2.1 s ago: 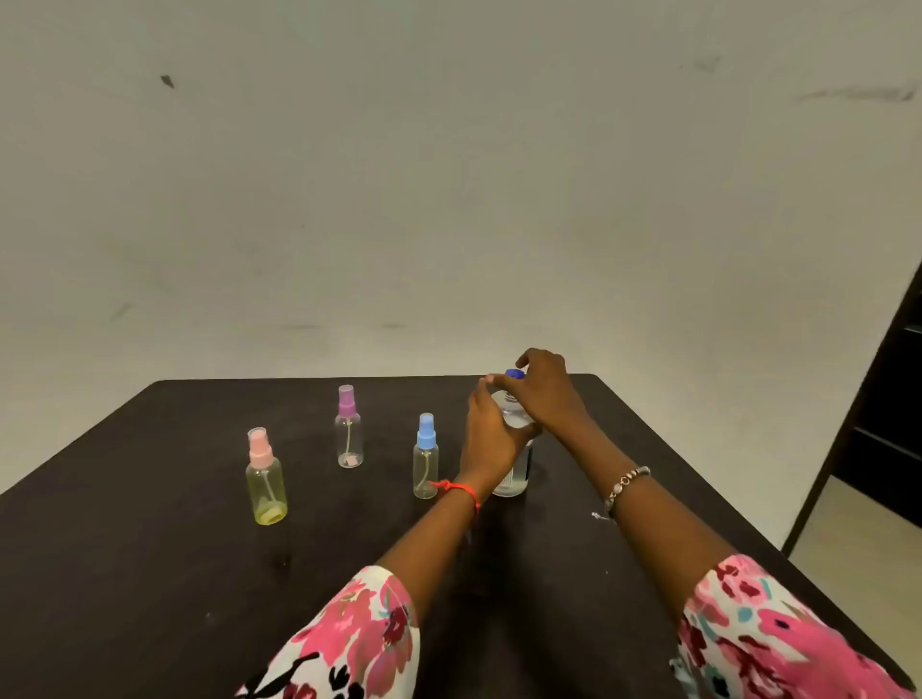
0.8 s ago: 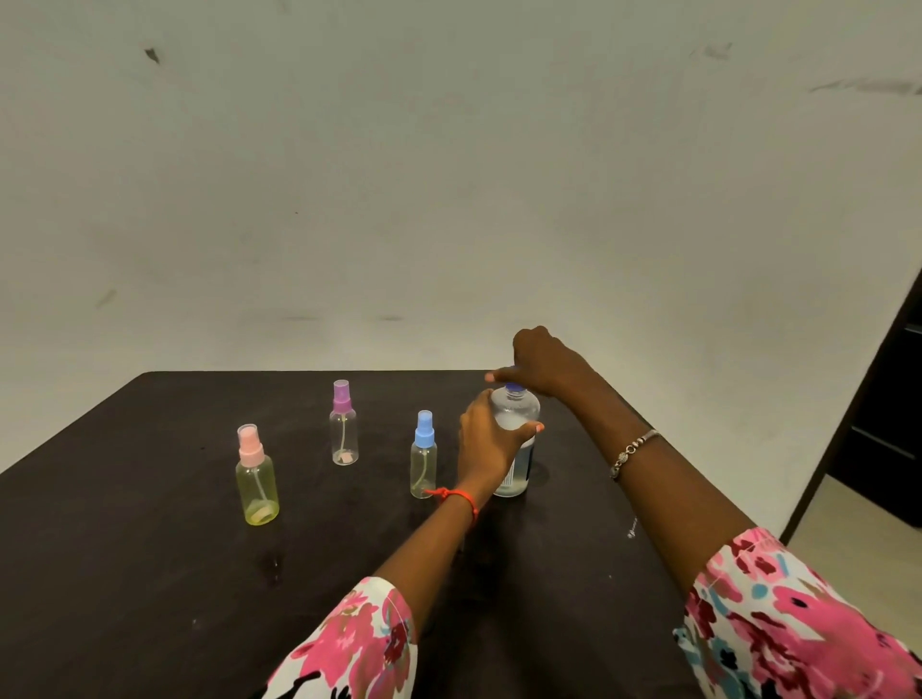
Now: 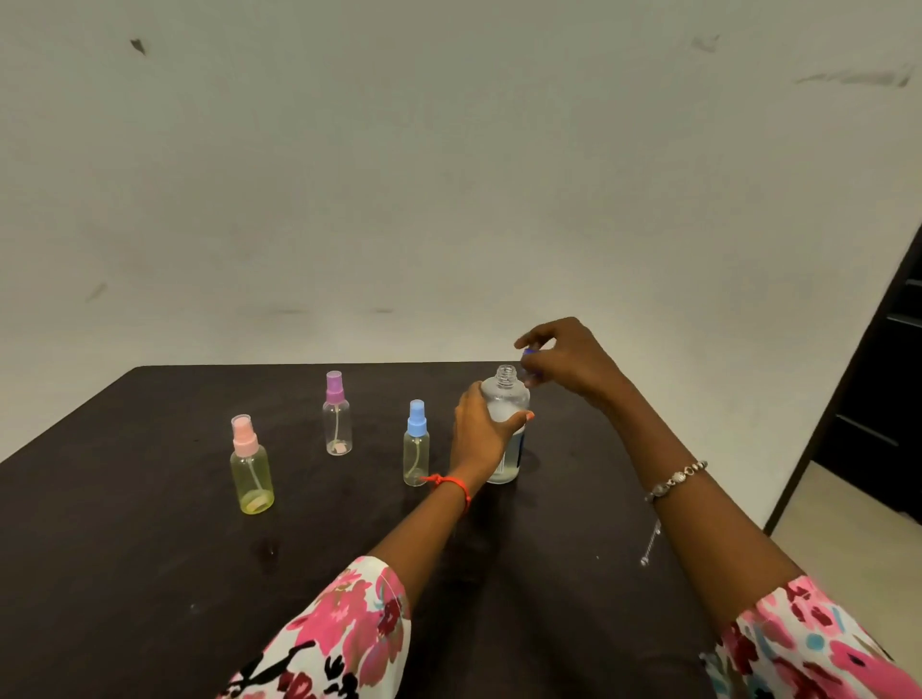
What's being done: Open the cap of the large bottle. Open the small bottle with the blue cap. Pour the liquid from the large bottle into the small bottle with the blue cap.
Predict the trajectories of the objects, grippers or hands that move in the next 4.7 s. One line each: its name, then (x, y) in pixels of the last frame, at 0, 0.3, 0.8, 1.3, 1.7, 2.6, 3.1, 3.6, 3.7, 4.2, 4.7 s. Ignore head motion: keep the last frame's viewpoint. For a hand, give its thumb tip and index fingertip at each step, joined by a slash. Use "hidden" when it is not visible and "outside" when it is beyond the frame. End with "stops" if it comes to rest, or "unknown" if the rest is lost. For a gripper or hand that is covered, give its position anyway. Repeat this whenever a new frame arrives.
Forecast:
dark blue screw cap: (530, 357) (546, 483) (543, 522) stops
small yellowish clear bottle: (415, 458) (415, 458) (415, 458) (414, 454) (411, 459) (411, 463) (387, 455) (379, 459) (381, 458) (387, 457) (389, 464)
light blue spray cap with tube: (416, 418) (416, 418) (416, 418) (413, 414) (413, 419) (418, 437) (454, 425) (458, 518) (459, 517) (376, 551) (376, 551)
left hand: (533, 413)/(494, 388) (529, 440)/(462, 385) (434, 470)/(410, 448) (420, 451)/(413, 435) (422, 454)/(416, 439) (422, 459)/(413, 440) (397, 465)/(383, 443) (393, 460)/(378, 444) (396, 459)/(381, 444) (404, 457)/(387, 440) (406, 460)/(393, 449)
right hand: (528, 369)/(521, 359) (543, 490)/(551, 479) (508, 476)/(525, 463) (399, 426)/(417, 418) (418, 429)/(407, 423) (405, 427)/(428, 427) (448, 424)/(444, 408) (455, 512)/(467, 508) (454, 513)/(468, 506) (460, 475)/(482, 482) (479, 445)/(543, 404)

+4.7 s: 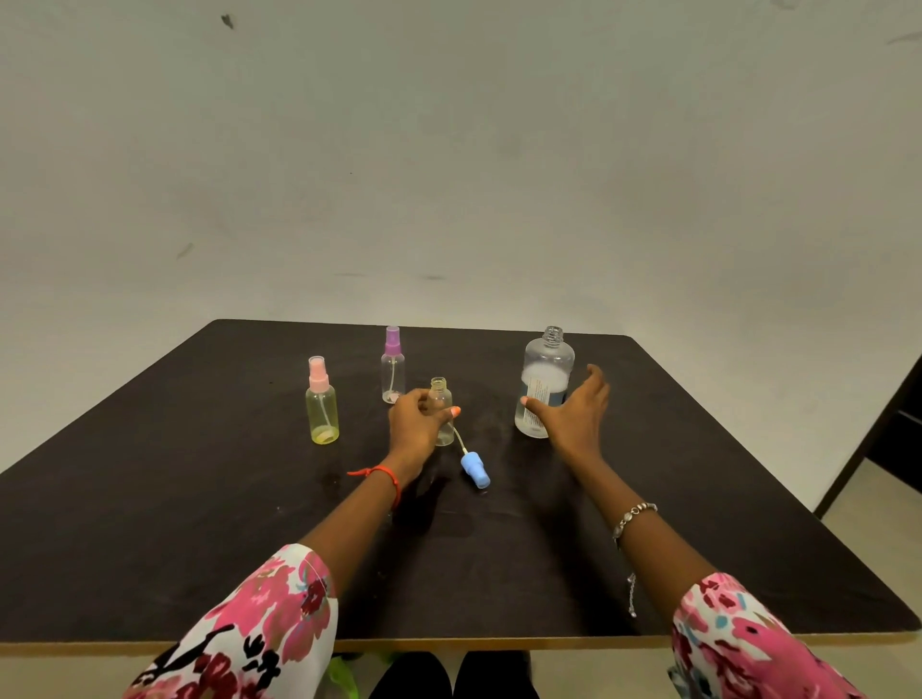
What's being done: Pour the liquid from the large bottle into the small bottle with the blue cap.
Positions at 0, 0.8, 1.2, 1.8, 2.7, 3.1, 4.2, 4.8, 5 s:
large clear bottle: (545, 383) (545, 389) (543, 384) (525, 364) (508, 327) (504, 320) (501, 307) (503, 291) (502, 288)
small yellowish clear bottle: (441, 411) (428, 406) (424, 407) (428, 396) (440, 363) (436, 359) (434, 354) (436, 341) (435, 336)
left hand: (456, 409)/(444, 399) (444, 404)/(434, 391) (440, 406)/(428, 391) (442, 394)/(429, 375) (456, 360)/(435, 341) (453, 356)/(433, 337) (451, 351)/(431, 333) (453, 335)/(431, 318) (451, 330)/(431, 315)
right hand: (524, 400)/(587, 367) (523, 395)/(558, 369) (520, 393)/(557, 365) (499, 385)/(531, 335) (501, 361)/(502, 295) (498, 353)/(494, 285) (499, 339)/(489, 273) (503, 325)/(491, 254) (503, 322)/(491, 252)

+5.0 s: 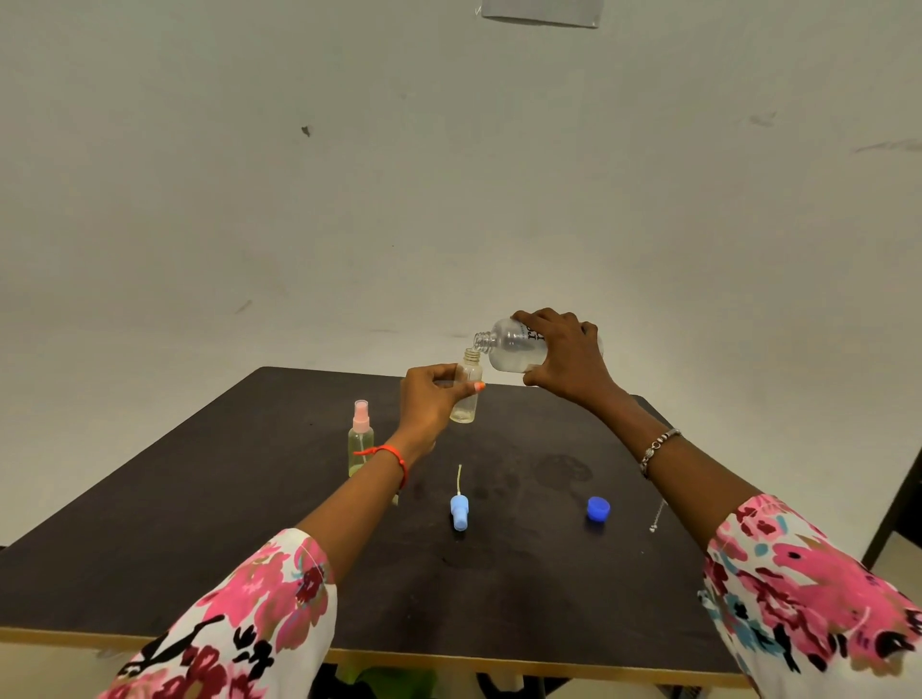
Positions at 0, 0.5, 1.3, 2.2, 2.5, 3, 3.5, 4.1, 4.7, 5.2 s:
large clear bottle: (527, 347) (529, 341) (526, 334) (529, 329) stops
small yellowish clear bottle: (467, 386) (467, 383) (465, 377) stops
left hand: (481, 381)/(464, 369) (481, 377)/(466, 366) (481, 370)/(464, 361) (481, 363)/(465, 355) stops
right hand: (525, 376)/(515, 317) (523, 372)/(515, 314) (522, 365)/(512, 304) (523, 358)/(515, 298) stops

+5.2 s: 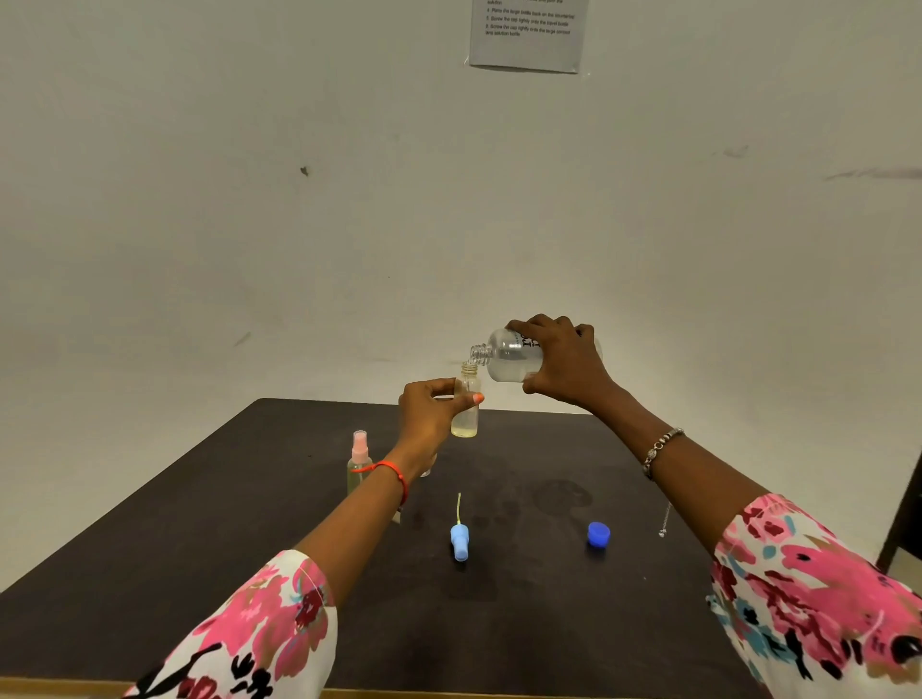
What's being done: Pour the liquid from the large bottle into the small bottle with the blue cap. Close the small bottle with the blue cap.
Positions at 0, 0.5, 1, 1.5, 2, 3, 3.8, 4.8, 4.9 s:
large clear bottle: (526, 356) (525, 357) (526, 358) (525, 358) (521, 363) (542, 447) (546, 459) stops
small yellowish clear bottle: (465, 401) (465, 401) (466, 403) (465, 403) (464, 407) (456, 432) (447, 429) (466, 403) (466, 401)
light blue spray cap with tube: (460, 542) (460, 542) (460, 542) (460, 542) (460, 542) (460, 542) (458, 542) (488, 301) (480, 314)
left hand: (480, 392)/(465, 383) (480, 394)/(465, 383) (481, 394)/(465, 382) (479, 393)/(465, 382) (478, 399)/(462, 387) (468, 426)/(458, 416) (461, 424)/(446, 410) (479, 394)/(462, 380) (480, 390)/(463, 377)
right hand: (523, 384)/(510, 325) (522, 384)/(508, 326) (524, 386)/(509, 326) (522, 385)/(508, 326) (521, 389)/(506, 331) (530, 456)/(553, 429) (470, 541)/(448, 540) (476, 309)/(482, 311) (467, 328)/(476, 331)

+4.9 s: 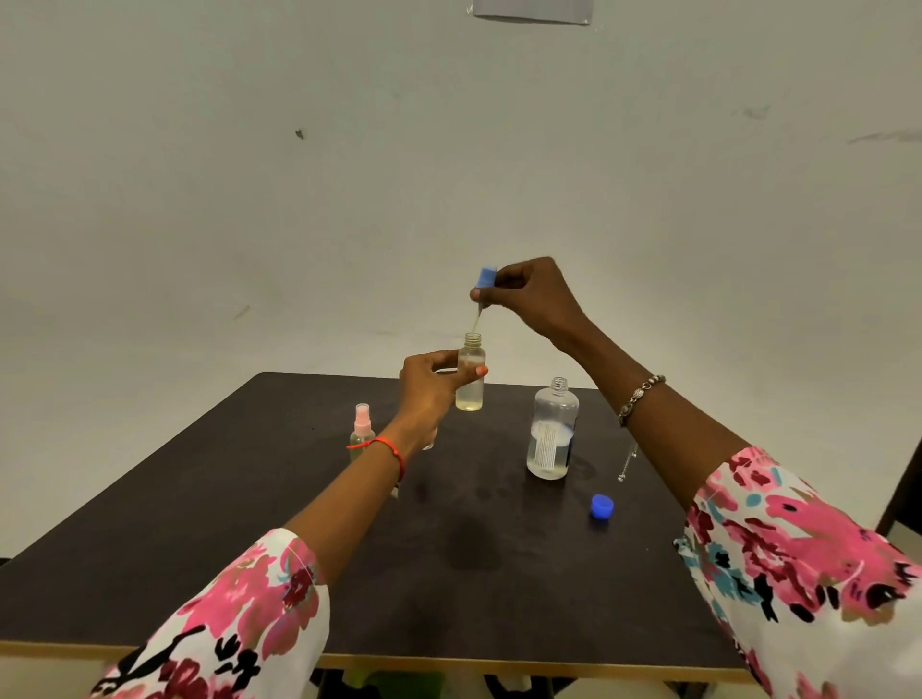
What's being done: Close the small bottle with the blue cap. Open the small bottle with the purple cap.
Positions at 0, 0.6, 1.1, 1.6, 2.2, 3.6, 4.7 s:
small yellowish clear bottle: (470, 373) (470, 370) (474, 372) (477, 368) (477, 368) (476, 397) (492, 457)
light blue spray cap with tube: (486, 282) (472, 320) (477, 324) (481, 318) (484, 316) (483, 353) hidden
left hand: (484, 362)/(467, 349) (482, 355)/(467, 345) (486, 356)/(469, 346) (490, 355)/(473, 343) (490, 353)/(474, 342) (492, 392)/(474, 373) (444, 439)/(405, 422)
right hand: (471, 298)/(480, 301) (468, 315)/(473, 312) (478, 292)/(485, 314) (475, 327)/(476, 311) (464, 326)/(476, 335) (470, 370)/(485, 363) (433, 388)/(434, 357)

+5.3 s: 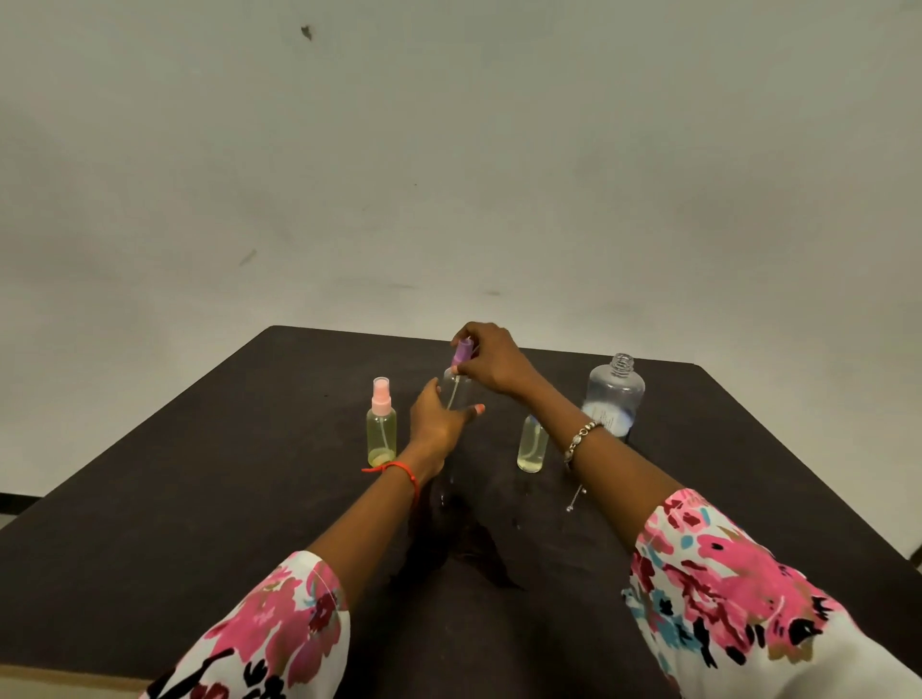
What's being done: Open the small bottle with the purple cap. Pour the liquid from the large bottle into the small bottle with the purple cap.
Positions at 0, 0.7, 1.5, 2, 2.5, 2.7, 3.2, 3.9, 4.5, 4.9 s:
small clear bottle: (452, 391) (502, 380) (527, 387) (526, 389) (458, 398) (469, 398) (476, 401) (481, 402) (491, 403) (495, 397)
purple spray cap with tube: (462, 353) (511, 321) (542, 322) (556, 320) (597, 387) (565, 476) (556, 505) (560, 508) stops
left hand: (480, 405)/(444, 381) (508, 379)/(494, 356) (536, 383)/(518, 355) (532, 393)/(515, 365) (469, 403)/(446, 383) (477, 401)/(457, 385) (484, 403)/(465, 388) (489, 404)/(470, 389) (500, 407)/(480, 391) (507, 403)/(486, 382)
right hand: (453, 372)/(455, 347) (516, 347)/(487, 308) (522, 334)/(526, 327) (561, 335)/(539, 332) (585, 406)/(578, 392) (556, 486)/(549, 469) (548, 519)/(544, 476) (540, 514)/(536, 481) (593, 417)/(653, 387) (584, 407)/(621, 385)

